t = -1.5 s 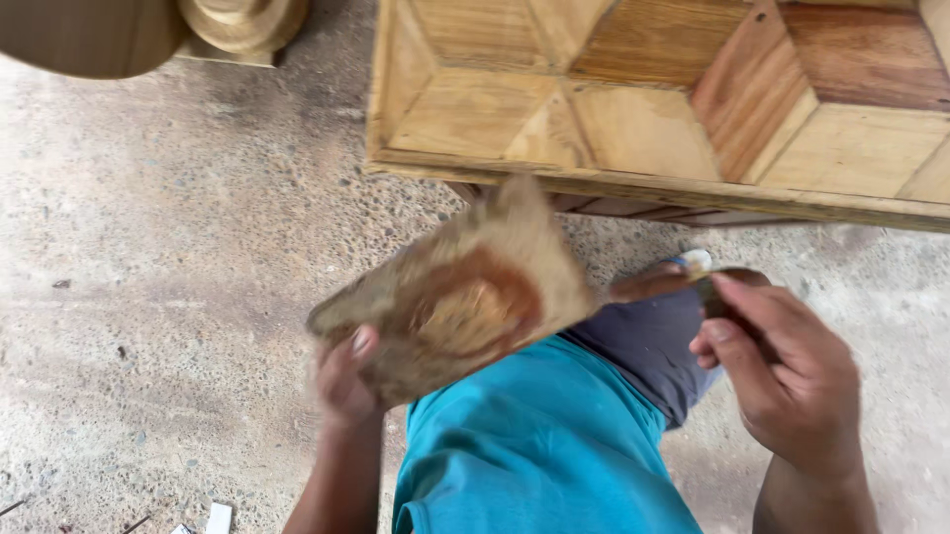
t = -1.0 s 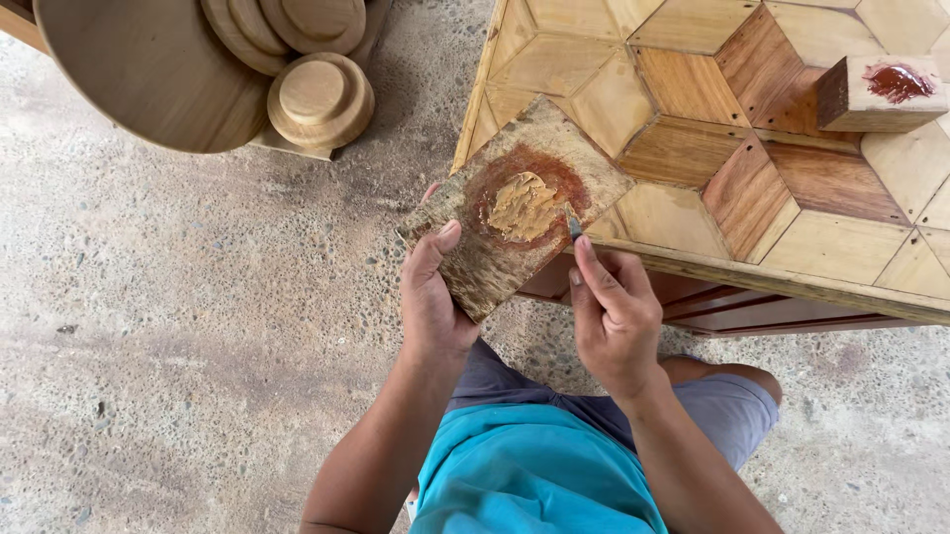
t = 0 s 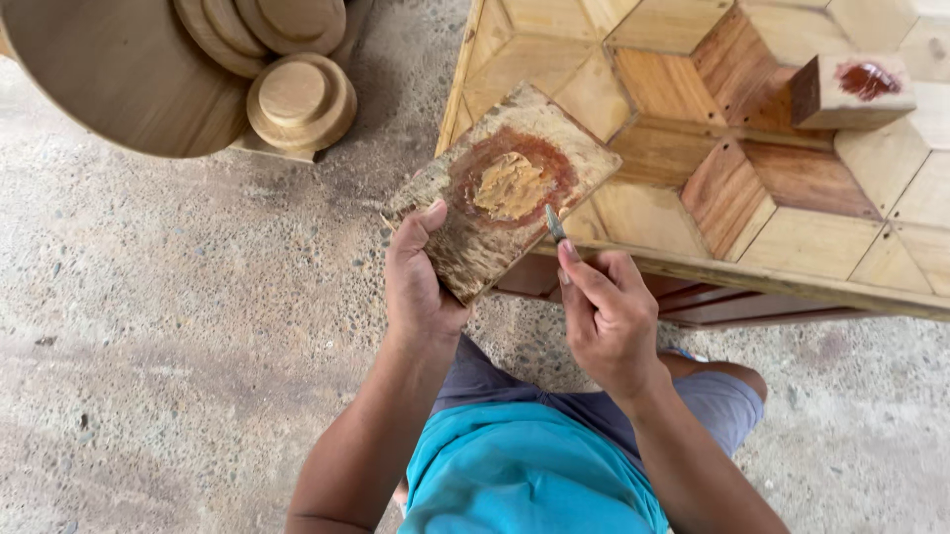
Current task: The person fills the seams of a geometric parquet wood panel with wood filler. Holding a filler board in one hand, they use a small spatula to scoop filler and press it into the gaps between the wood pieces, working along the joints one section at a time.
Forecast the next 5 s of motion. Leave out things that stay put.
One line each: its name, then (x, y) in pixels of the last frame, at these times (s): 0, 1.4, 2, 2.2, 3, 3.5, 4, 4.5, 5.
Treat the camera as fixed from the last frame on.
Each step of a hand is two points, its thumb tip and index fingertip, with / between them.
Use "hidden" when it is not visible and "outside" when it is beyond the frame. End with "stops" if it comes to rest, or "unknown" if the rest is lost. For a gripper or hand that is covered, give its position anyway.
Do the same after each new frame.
wooden board with filler paste: (502, 190) (393, 342) (450, 346) (460, 340) (451, 343) (453, 343) (452, 332) stops
thin metal spatula: (579, 276) (690, 349) (705, 288) (723, 274) (750, 282) (760, 285) (652, 314) (623, 312) (628, 309)
left hand: (435, 210)/(451, 197) (305, 358)/(326, 294) (414, 337)/(425, 330) (425, 329)/(433, 319) (419, 330)/(430, 323) (418, 330)/(431, 325) (421, 314)/(434, 313) (422, 306)/(435, 309) (421, 307)/(436, 315)
right hand: (565, 273)/(563, 246) (665, 354)/(667, 313) (655, 272)/(645, 254) (655, 262)/(647, 247) (687, 274)/(670, 266) (703, 278)/(683, 263) (628, 276)/(634, 258) (604, 280)/(609, 260) (611, 279)/(616, 253)

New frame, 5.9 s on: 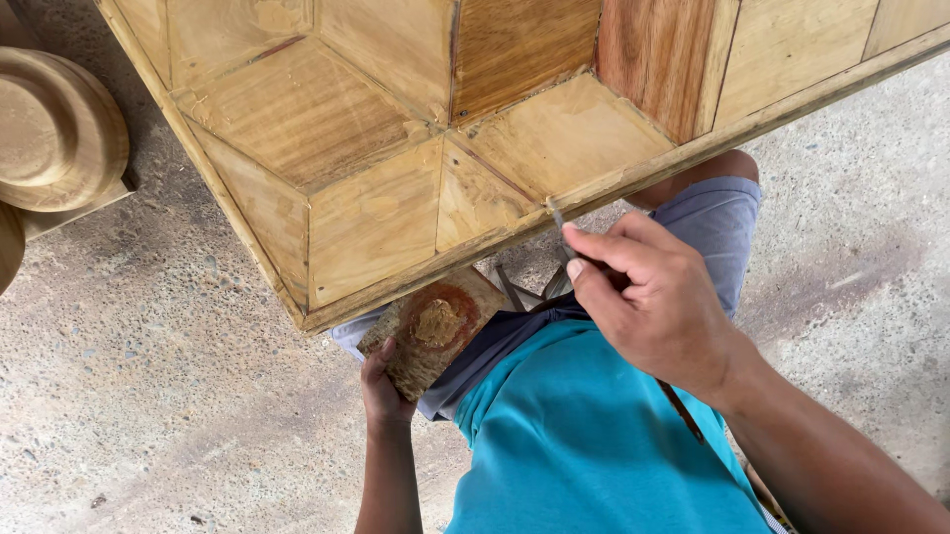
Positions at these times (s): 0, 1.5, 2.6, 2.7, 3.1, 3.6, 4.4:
wooden board with filler paste: (432, 329) (435, 326) (439, 324) (438, 323) (438, 324) (437, 327) (459, 351)
thin metal spatula: (623, 311) (783, 199) (811, 212) (786, 228) (780, 237) (823, 213) outside
left hand: (387, 335)/(406, 318) (392, 333)/(410, 317) (397, 331)/(415, 316) (398, 329)/(419, 313) (395, 331)/(412, 314) (396, 335)/(408, 314) (426, 381)/(427, 351)
right hand: (580, 269)/(571, 239) (701, 203)/(673, 190) (716, 193)/(699, 177) (688, 216)/(674, 191) (701, 208)/(689, 173) (761, 176)/(743, 143) (810, 82)/(752, 105)

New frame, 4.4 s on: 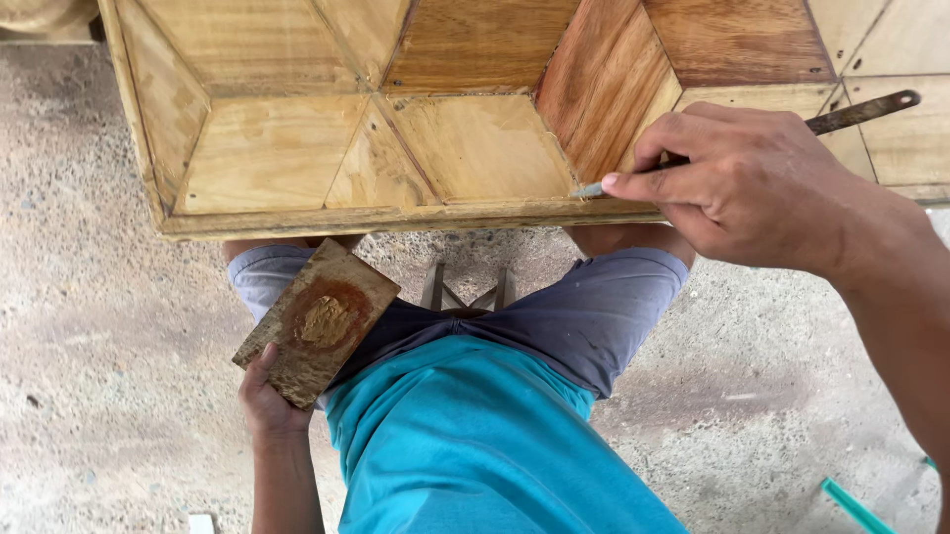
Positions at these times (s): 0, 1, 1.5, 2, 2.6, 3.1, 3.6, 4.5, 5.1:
wooden board with filler paste: (318, 323) (337, 325) (336, 323) (334, 323) (286, 347) (315, 340) (311, 337) (278, 425) (269, 422)
thin metal spatula: (742, 147) (777, 212) (777, 229) (720, 279) (683, 255) (737, 120) (749, 119) (544, 352) (472, 419)
left hand: (267, 339)/(287, 311) (286, 343)/(301, 316) (285, 339)/(303, 313) (283, 337)/(302, 313) (236, 379)/(255, 345) (265, 371)/(283, 338) (262, 369)/(278, 339) (194, 486)/(198, 398) (201, 492)/(186, 415)
right hand: (667, 193)/(615, 193) (676, 224)/(642, 210) (685, 222)/(657, 214) (646, 247)/(630, 226) (619, 235)/(593, 206) (667, 166)/(627, 171) (676, 164)/(631, 164) (518, 348)/(497, 309) (451, 411)/(427, 379)

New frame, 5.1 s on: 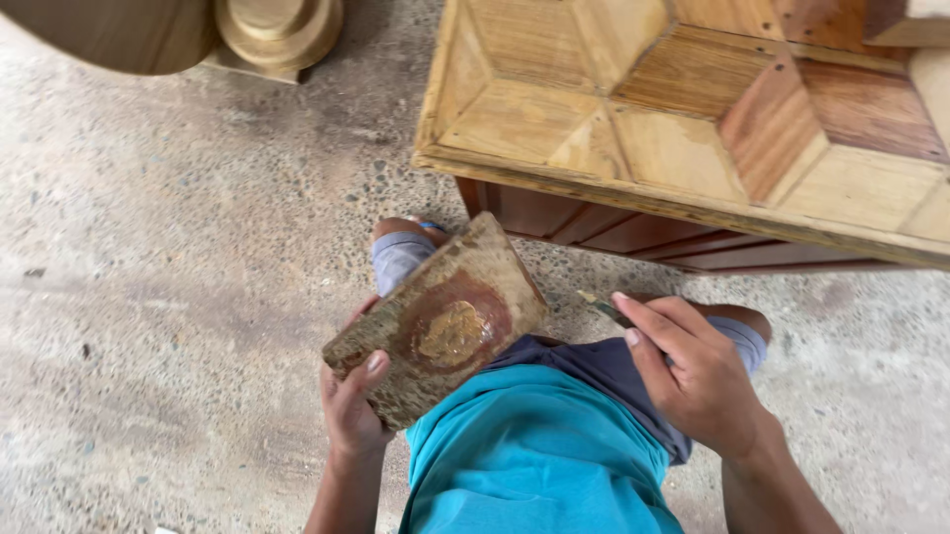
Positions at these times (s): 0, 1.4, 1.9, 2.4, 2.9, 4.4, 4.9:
wooden board with filler paste: (442, 326) (546, 332) (823, 427) outside outside (522, 255) (707, 134)
thin metal spatula: (653, 341) (716, 365) (921, 512) outside outside outside outside
small wooden stool: hidden hidden hidden (596, 311) (679, 327) (668, 340) (668, 340)
left hand: (379, 361)/(375, 302) (485, 331)/(498, 276) (638, 309)/(635, 310) (706, 347)/(662, 329) (767, 308)/(742, 306) (527, 307)/(488, 249) (668, 200)/(648, 183)
right hand: (631, 335)/(619, 298) (681, 371)/(682, 324) outside/(915, 433) outside outside outside outside

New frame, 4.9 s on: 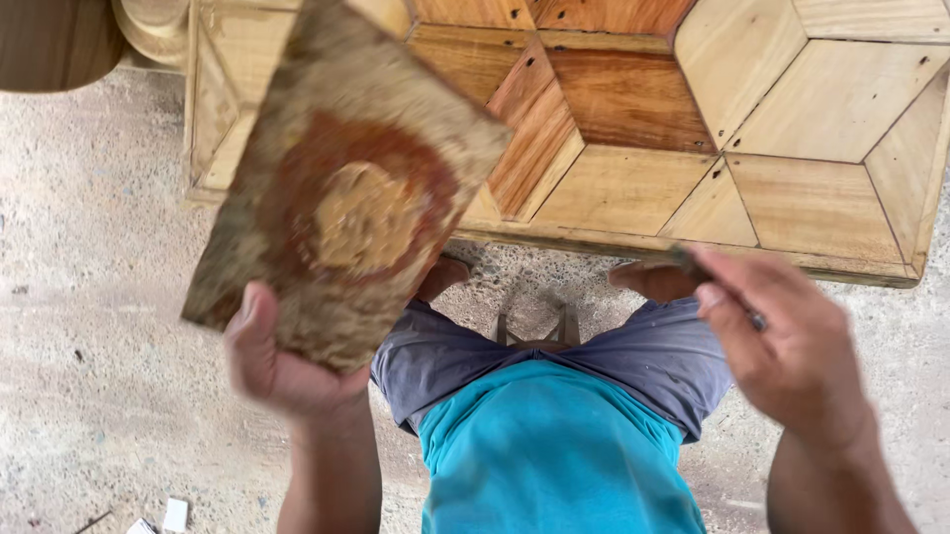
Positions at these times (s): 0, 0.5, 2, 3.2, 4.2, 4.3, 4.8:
wooden board with filler paste: (349, 193) (459, 171) (415, 350) (416, 341) (414, 335) (411, 332) (406, 327)
thin metal spatula: (738, 303) (659, 261) (663, 141) (694, 92) (713, 187) (687, 225) (671, 234)
left hand: (264, 288)/(285, 256) (382, 243)/(347, 148) (371, 363)/(383, 345) (371, 347)/(385, 332) (367, 337)/(388, 325) (364, 332)/(386, 323) (360, 325)/(383, 314)
right hand: (704, 289)/(701, 244) (592, 244)/(571, 211) (609, 192)/(578, 195) (642, 146)/(600, 163) (655, 185)/(627, 178) (628, 193)/(613, 170) (601, 217)/(586, 196)

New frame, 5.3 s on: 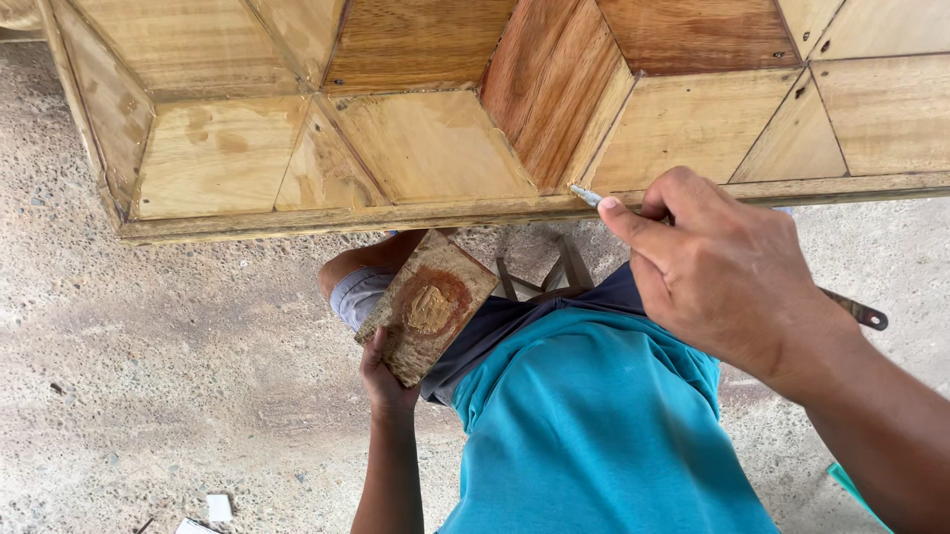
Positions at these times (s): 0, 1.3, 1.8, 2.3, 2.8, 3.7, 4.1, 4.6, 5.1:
thin metal spatula: (727, 254) (806, 137) (718, 261) (717, 256) (778, 140) (781, 131) (834, 40) (827, 75) (821, 99)
right hand: (627, 243)/(604, 218) (717, 110)/(701, 88) (645, 235)/(626, 213) (635, 223)/(615, 205) (717, 106)/(693, 85) (687, 125)/(666, 116) (729, 52)/(682, 44) (732, 50)/(698, 38) (718, 106)/(684, 91)

